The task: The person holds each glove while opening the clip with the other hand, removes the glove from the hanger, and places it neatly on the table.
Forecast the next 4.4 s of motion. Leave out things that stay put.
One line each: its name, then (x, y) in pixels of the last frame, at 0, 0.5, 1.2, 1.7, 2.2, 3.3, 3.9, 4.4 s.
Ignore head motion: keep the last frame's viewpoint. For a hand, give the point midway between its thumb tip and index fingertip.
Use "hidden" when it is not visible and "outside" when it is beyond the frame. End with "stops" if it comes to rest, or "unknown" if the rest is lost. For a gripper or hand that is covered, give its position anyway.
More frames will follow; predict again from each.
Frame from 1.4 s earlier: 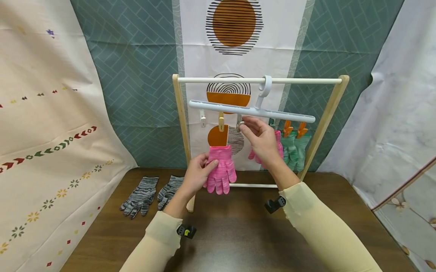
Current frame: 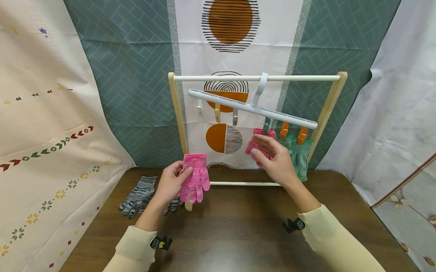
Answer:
pink knit glove: (195, 178) (186, 183) (160, 196) (142, 210) (134, 226) (132, 234) stops
left hand: (190, 168) (180, 174) (154, 185) (137, 197) (130, 214) (126, 220) (140, 194) (167, 177)
right hand: (251, 144) (258, 160) (267, 173) (273, 178) (276, 178) (273, 183) (276, 177) (278, 170)

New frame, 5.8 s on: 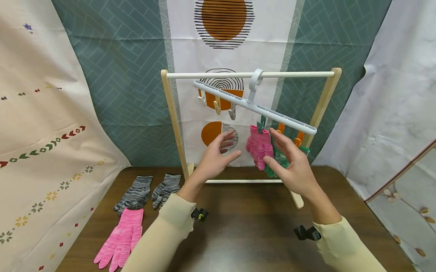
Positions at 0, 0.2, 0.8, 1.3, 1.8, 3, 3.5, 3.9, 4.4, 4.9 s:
pink knit glove: (260, 147) (260, 147) (263, 147) (256, 152) (257, 157) (262, 159) (263, 158) (263, 159) (261, 162) (253, 168)
pale blue clip hanger: (251, 106) (251, 106) (251, 106) (251, 106) (248, 109) (256, 111) (259, 109) stops
left hand: (236, 141) (242, 138) (255, 136) (255, 143) (256, 147) (261, 146) (262, 146) (261, 148) (258, 151) (248, 158)
right hand: (266, 146) (265, 144) (266, 140) (264, 135) (263, 127) (266, 121) (270, 120) stops

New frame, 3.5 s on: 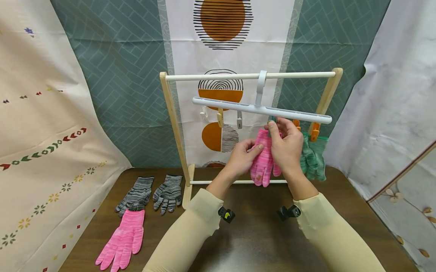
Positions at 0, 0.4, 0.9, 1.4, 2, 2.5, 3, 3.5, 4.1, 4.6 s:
pink knit glove: (263, 158) (263, 159) (261, 161) (253, 168) (243, 172) (236, 174) (228, 175) (220, 176) (209, 180) (194, 188)
left hand: (262, 146) (261, 147) (258, 151) (248, 158) (239, 161) (231, 163) (222, 164) (214, 167) (203, 170) (189, 178)
right hand: (269, 119) (269, 120) (269, 119) (271, 120) (270, 120) (270, 122) (271, 127) (270, 134) (266, 148) (268, 156)

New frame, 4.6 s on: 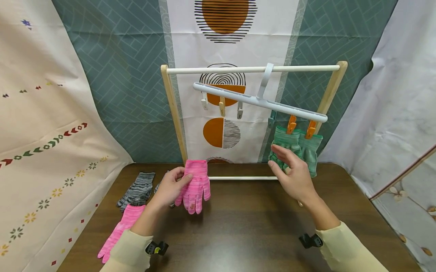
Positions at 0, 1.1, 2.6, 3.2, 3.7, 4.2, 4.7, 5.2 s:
pink knit glove: (195, 185) (172, 216) (166, 231) (160, 228) stops
left hand: (190, 175) (171, 204) (158, 208) (173, 188) (197, 176) (226, 161) (250, 149) (268, 140)
right hand: (270, 154) (274, 164) (284, 170) (289, 167) (293, 162) (297, 157) (297, 153) (295, 148)

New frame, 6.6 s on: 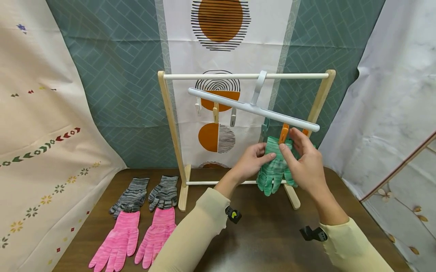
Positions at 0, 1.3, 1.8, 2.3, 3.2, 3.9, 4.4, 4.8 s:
green knit glove: (274, 166) (269, 167) (263, 167) (261, 168) (249, 174) (241, 177) (235, 179) (231, 180)
pale blue clip hanger: (253, 109) (250, 111) (243, 110) stops
left hand: (275, 151) (271, 152) (265, 152) (261, 154) (247, 161) (239, 163) (230, 164) (226, 166)
right hand: (285, 136) (278, 128) (270, 127) (270, 126) (269, 126) (270, 127) (273, 131) (274, 136)

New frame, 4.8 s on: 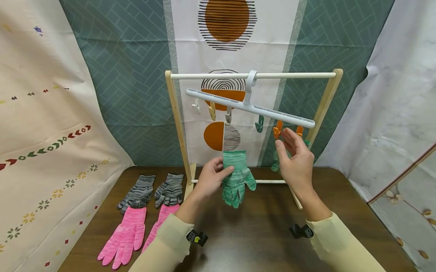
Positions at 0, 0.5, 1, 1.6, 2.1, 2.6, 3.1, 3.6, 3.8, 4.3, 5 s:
green knit glove: (236, 178) (230, 181) (220, 190) (212, 204) (208, 213) (206, 219) (205, 221) stops
left hand: (231, 164) (225, 168) (215, 175) (205, 185) (201, 199) (199, 204) (199, 204) (196, 202) (195, 200) (203, 191) (230, 177)
right hand: (279, 135) (278, 146) (276, 159) (276, 171) (279, 178) (281, 182) (286, 185) (292, 184) (295, 183) (303, 178) (315, 166)

